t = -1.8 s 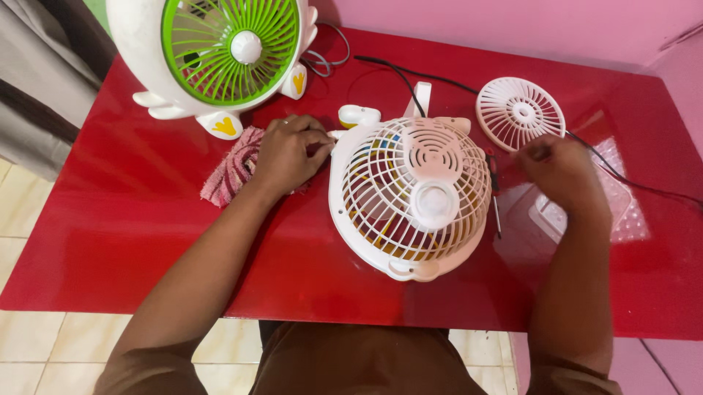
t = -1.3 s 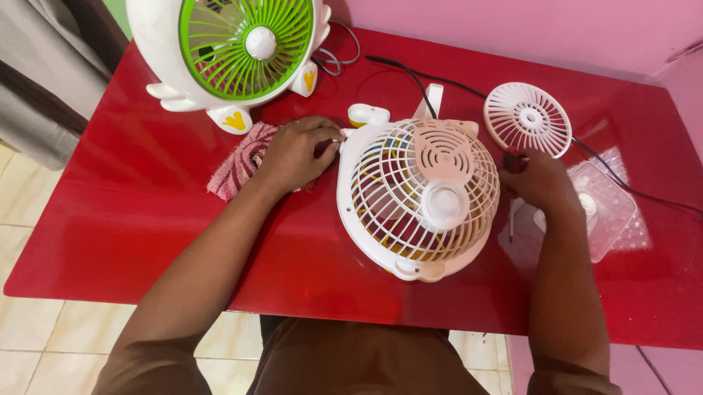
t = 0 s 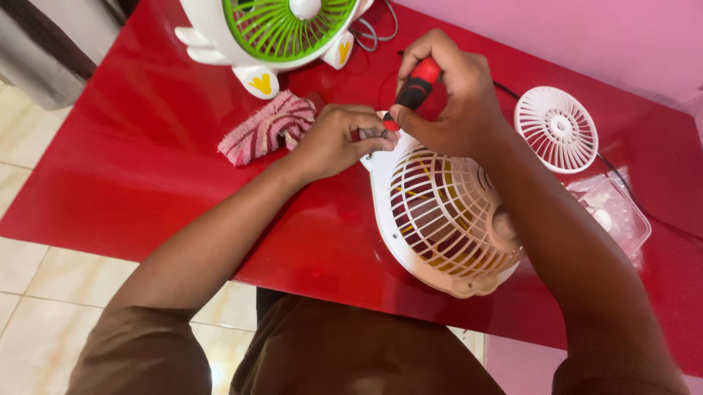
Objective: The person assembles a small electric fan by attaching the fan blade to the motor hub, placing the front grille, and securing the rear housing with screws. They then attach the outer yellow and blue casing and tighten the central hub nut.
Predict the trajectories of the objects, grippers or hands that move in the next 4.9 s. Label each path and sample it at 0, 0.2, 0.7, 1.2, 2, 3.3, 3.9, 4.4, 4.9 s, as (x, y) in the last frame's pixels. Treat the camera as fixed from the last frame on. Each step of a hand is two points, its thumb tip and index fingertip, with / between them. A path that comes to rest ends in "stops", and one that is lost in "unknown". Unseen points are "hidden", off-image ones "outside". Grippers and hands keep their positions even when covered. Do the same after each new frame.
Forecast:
left hand: (391, 147)/(393, 137) (391, 149)/(394, 140) (389, 151)/(393, 143) (389, 151)/(393, 143) (386, 149)/(394, 139) (380, 143)/(387, 141) (391, 150)/(375, 143) stops
right hand: (396, 107)/(410, 76) (399, 106)/(414, 79) (399, 110)/(411, 79) (397, 109)/(411, 78) (399, 105)/(406, 80) (386, 102)/(396, 86) stops

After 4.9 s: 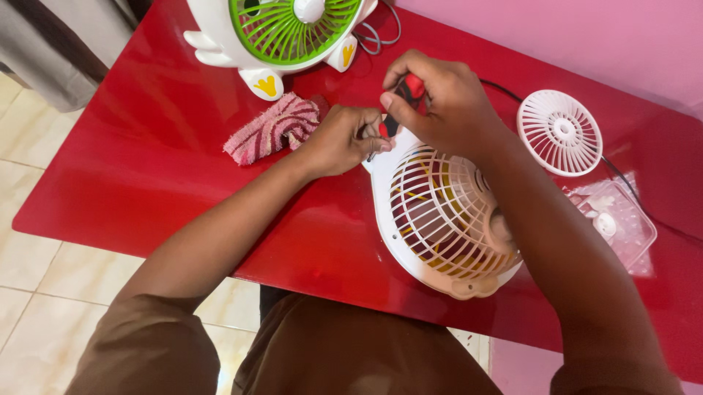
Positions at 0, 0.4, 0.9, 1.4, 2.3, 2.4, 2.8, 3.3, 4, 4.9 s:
red and black screwdriver: (401, 104) (400, 99) (397, 105) (388, 110) (389, 106) (389, 112) (399, 115) (396, 102) (444, 172) (430, 173)
left hand: (391, 145)/(374, 146) (389, 153)/(372, 145) (376, 145)/(380, 151) (398, 144)/(387, 123) (357, 169)/(365, 143) (358, 165)/(366, 147) (356, 164)/(364, 150) (365, 171)/(366, 146) (411, 217)/(409, 204) (411, 216)/(395, 206)
right hand: (387, 102)/(393, 86) (389, 100)/(396, 87) (389, 110)/(388, 85) (383, 119)/(393, 89) (405, 94)/(397, 73) (402, 100)/(399, 81) (393, 104)/(427, 88) (377, 118)/(394, 79) (432, 196)/(446, 150) (432, 193)/(437, 153)

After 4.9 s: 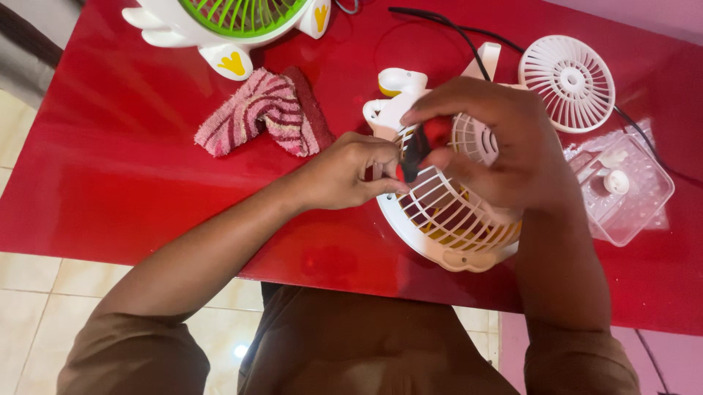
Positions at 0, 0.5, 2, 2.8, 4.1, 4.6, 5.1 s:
red and black screwdriver: (418, 150) (424, 162) (423, 172) (422, 171) (417, 168) stops
white fan body with domed grille: (454, 182) (463, 182) stops
left hand: (406, 195)/(388, 184) (412, 199)/(389, 179) (390, 195)/(390, 183) (393, 196)/(402, 178) (393, 196)/(395, 182) (389, 195)/(384, 186) (390, 197)/(382, 184)
right hand: (422, 173)/(425, 127) (417, 176)/(440, 133) (435, 171)/(421, 153) (440, 169)/(429, 148) (428, 171)/(439, 145) (427, 174)/(424, 146) (415, 191)/(435, 144)

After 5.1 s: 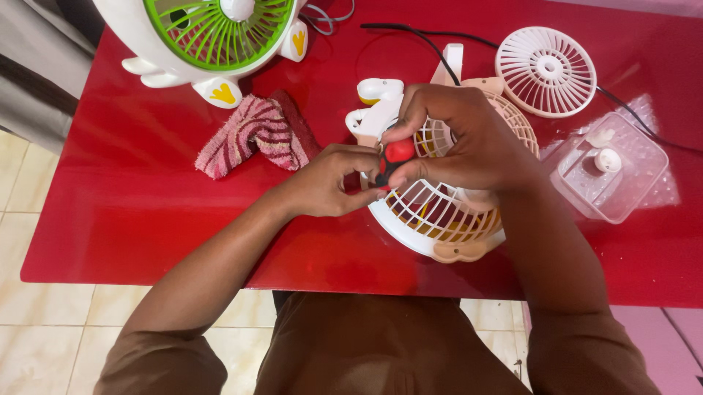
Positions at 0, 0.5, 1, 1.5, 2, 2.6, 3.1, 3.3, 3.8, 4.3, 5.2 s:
red and black screwdriver: (391, 162) (395, 160) (396, 171) (391, 165) (384, 172) (387, 168) (387, 170) (391, 162) (618, 62) (505, 111) (407, 113)
white fan body with domed grille: (448, 173) (450, 173) (450, 174) (451, 172) (446, 174) (450, 175) (450, 178) (453, 181) (457, 182) (409, 157) (382, 110)
left hand: (379, 198)/(369, 186) (381, 197)/(371, 186) (381, 200)/(367, 188) (380, 199)/(379, 189) (378, 201)/(377, 191) (380, 200)/(381, 188) (386, 205)/(387, 183) (386, 214)/(388, 178) (420, 238)/(408, 156) (341, 127)/(324, 90) (384, 175)/(375, 159)
right hand: (393, 189)/(405, 143) (395, 178)/(388, 144) (404, 177)/(396, 153) (399, 173)/(397, 143) (397, 173)/(397, 153) (392, 180)/(410, 152) (383, 191)/(394, 151) (392, 189)/(390, 149) (603, 65)/(635, 36) (501, 126)/(505, 92) (421, 125)/(401, 91)

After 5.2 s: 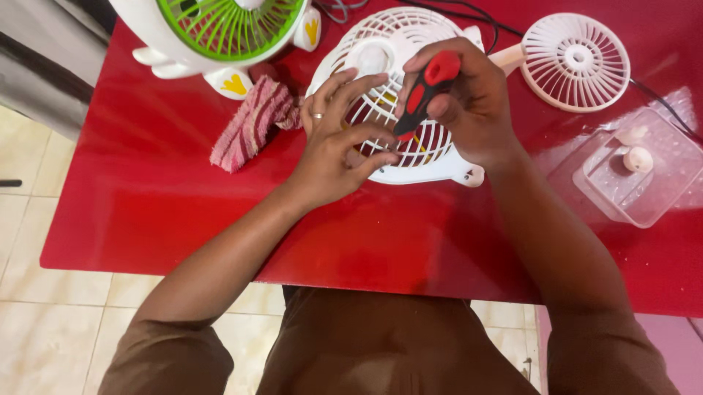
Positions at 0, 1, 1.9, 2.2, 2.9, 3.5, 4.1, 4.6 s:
red and black screwdriver: (421, 101) (405, 117) (405, 120) (414, 122) (408, 129) (418, 140) (416, 148) (409, 161)
white fan body with domed grille: (395, 99) (399, 96) (397, 98) (399, 97) (400, 96) (406, 99) stops
left hand: (396, 166)/(387, 149) (395, 168)/(382, 159) (398, 163)/(379, 155) (404, 170)/(383, 155) (404, 164)/(385, 144) (393, 169)/(391, 155) (397, 175)/(388, 167) (387, 174)/(395, 149)
right hand: (434, 113)/(415, 78) (413, 131)/(398, 95) (409, 133)/(405, 89) (401, 142)/(420, 92) (426, 133)/(428, 108) (410, 153)/(440, 119) (412, 173)/(436, 135) (415, 169)/(420, 153)

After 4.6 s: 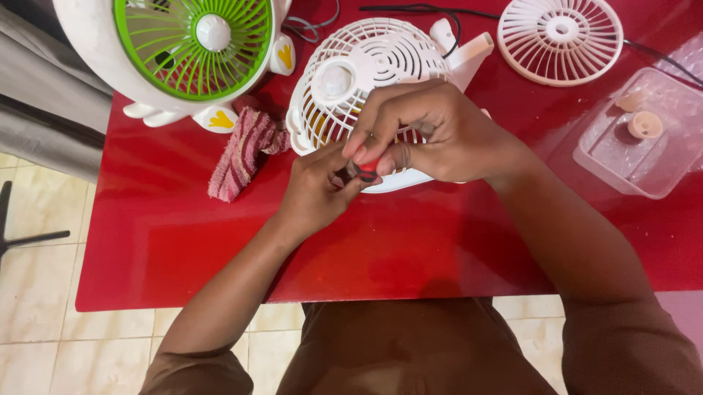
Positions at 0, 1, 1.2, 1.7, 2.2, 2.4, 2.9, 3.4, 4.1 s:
red and black screwdriver: (366, 167) (371, 151) (367, 156) (365, 151) (362, 159) (369, 157) (368, 153) (362, 158) (381, 131)
left hand: (366, 179)/(368, 153) (369, 176)/(357, 173) (365, 175)/(357, 172) (365, 176)/(361, 170) (366, 177)/(362, 167) (370, 177)/(363, 166) (368, 182)/(364, 150) (346, 180)/(379, 129) (346, 183)/(383, 125)
right hand: (373, 173)/(374, 157) (365, 170)/(391, 130) (379, 159)/(403, 131) (383, 154)/(381, 132) (377, 166)/(382, 142) (379, 171)/(384, 135) (385, 149)/(369, 131) (390, 157)/(365, 139) (372, 150)/(404, 100)

